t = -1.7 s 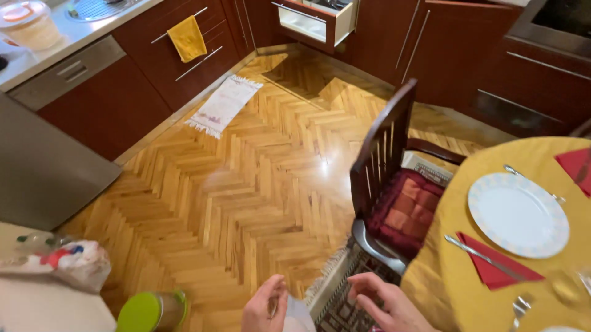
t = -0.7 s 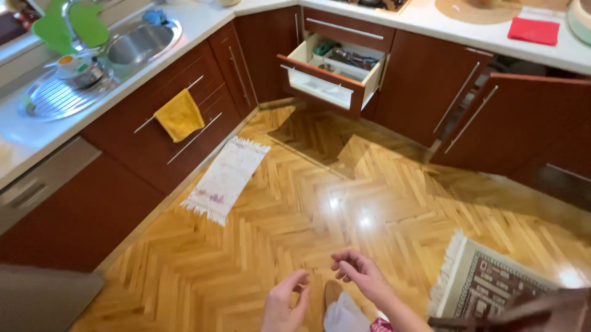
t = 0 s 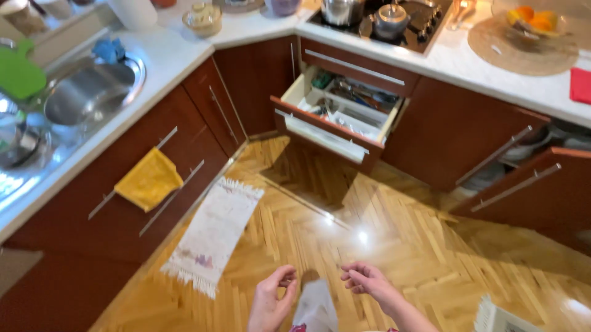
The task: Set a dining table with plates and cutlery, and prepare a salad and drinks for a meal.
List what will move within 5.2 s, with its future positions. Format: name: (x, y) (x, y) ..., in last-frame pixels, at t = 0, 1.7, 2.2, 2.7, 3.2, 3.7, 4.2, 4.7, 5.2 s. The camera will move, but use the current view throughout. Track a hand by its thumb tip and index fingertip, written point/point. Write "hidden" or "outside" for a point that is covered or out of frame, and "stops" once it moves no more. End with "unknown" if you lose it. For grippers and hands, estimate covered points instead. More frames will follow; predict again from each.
bowl of salad with servers: (283, 6) outside outside outside outside (520, 90) outside outside outside
left hand: (294, 282)/(296, 272) (284, 3)/(276, 19) (285, 14)/(286, 20) (284, 18)/(283, 12) (352, 75)/(362, 69) (421, 158)/(436, 163) (535, 230)/(551, 241) outside outside

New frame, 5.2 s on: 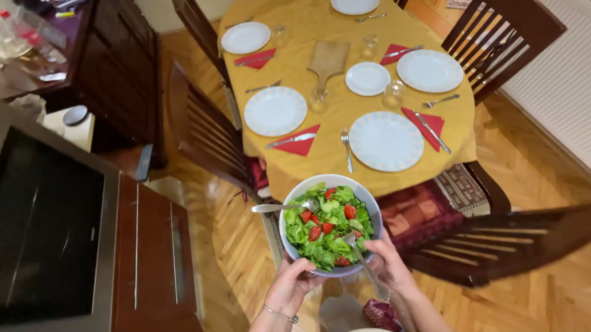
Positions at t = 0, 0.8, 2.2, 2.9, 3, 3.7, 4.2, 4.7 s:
bowl of salad with servers: (331, 225) (297, 69) (276, 62) (301, 54) (305, 58) (314, 56) (314, 68) (311, 65)
wooden cutting board: (328, 61) (328, 61) (329, 44) stops
left hand: (314, 266)/(305, 240) (281, 81)/(279, 79) (263, 77)/(265, 77) (291, 62)/(289, 60) (295, 65)/(292, 63) (307, 62)/(304, 61) (307, 77)/(304, 76) (290, 78)/(283, 82)
right hand: (365, 244)/(362, 219) (335, 74)/(341, 81) (323, 59)/(333, 61) (330, 66)/(337, 62) (335, 57)/(339, 56) (361, 98)/(368, 105) (371, 100)/(379, 108) (368, 81)/(371, 86)

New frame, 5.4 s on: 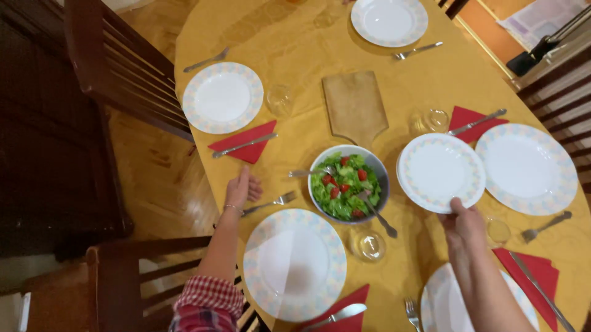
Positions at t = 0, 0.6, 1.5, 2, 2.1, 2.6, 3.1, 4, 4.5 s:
bowl of salad with servers: (348, 184) (348, 184) (348, 184) (348, 184) (348, 184) (348, 184) (342, 163) (337, 162) (335, 161)
wooden cutting board: (355, 108) (355, 108) (355, 108) (355, 108) (355, 108) (355, 108) (355, 108) (356, 100) (366, 104)
small white plates: (440, 172) (324, 59) (300, 47) stops
left hand: (244, 166)/(259, 183) (252, 148)/(261, 179) (246, 146)/(250, 174) (244, 144)/(251, 172) (242, 144)/(252, 173) (283, 161)/(289, 170) (297, 146)/(313, 155) (304, 166)/(296, 171) (303, 167)/(294, 171)
right hand: (457, 195)/(462, 190) (334, 69)/(344, 71) (315, 59)/(316, 55) (330, 63)/(328, 70) (354, 79)/(348, 87) (399, 166)/(380, 170) (390, 157)/(368, 164) (365, 149)/(381, 145) (388, 154)/(402, 149)

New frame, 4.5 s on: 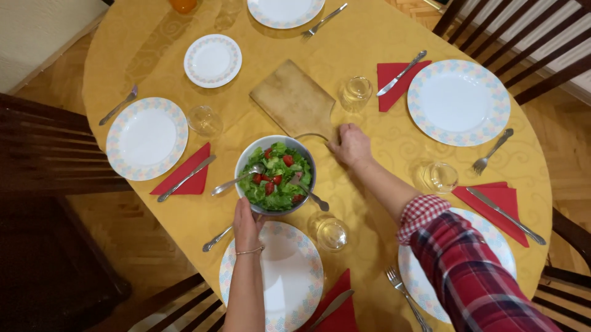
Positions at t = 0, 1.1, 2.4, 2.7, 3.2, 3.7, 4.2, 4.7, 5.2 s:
bowl of salad with servers: (275, 175) (274, 173) (272, 173) (271, 172) (248, 151) (247, 156) (247, 156) hidden hidden
wooden cutting board: (294, 101) (293, 101) (306, 107) (311, 109) (311, 109) (311, 109) (311, 109) (311, 109) hidden
left hand: (244, 194)/(241, 197) (249, 197)/(248, 195) (255, 199)/(245, 197) (249, 188)/(239, 187) (222, 167)/(219, 167) (277, 244)/(274, 226) outside outside outside
right hand: (330, 144)/(341, 135) (321, 139)/(335, 128) (340, 143)/(346, 134) (306, 152)/(303, 156) (276, 124)/(276, 133) (339, 221)/(324, 206) outside outside outside

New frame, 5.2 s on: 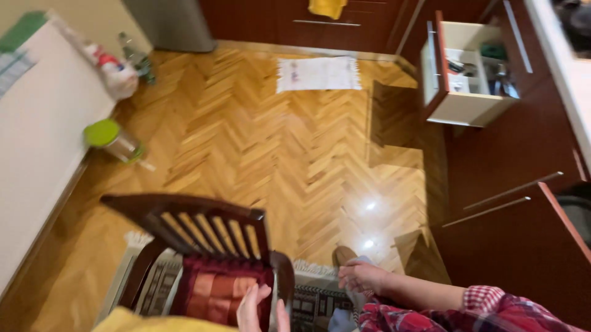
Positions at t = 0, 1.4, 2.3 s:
left hand: (279, 297)/(255, 286) (370, 55)/(370, 48) (430, 45)/(431, 47)
right hand: (338, 274)/(340, 275) (415, 95)/(409, 94) (488, 54)/(485, 57)

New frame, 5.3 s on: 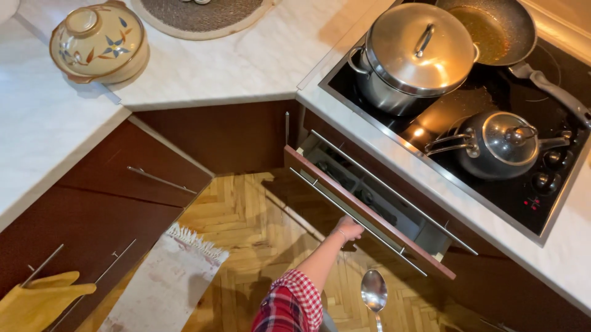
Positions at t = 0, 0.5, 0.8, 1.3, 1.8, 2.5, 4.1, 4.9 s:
cutlery drawer: (369, 207) (377, 196) (383, 183) (383, 183) (383, 183) (383, 183) (383, 183) hidden
large metal serving spoon: hidden hidden hidden (411, 250) (394, 192) (524, 104) outside outside
steel pot with lid: (414, 59) (414, 59) (414, 59) (414, 59) (414, 59) (414, 59) (473, 24) outside
left hand: (364, 229)/(363, 231) (365, 212)/(365, 208) (356, 221)/(354, 217) (344, 237)/(345, 239) (397, 224)/(410, 232) (340, 90)/(340, 92) outside/(383, 9) unknown

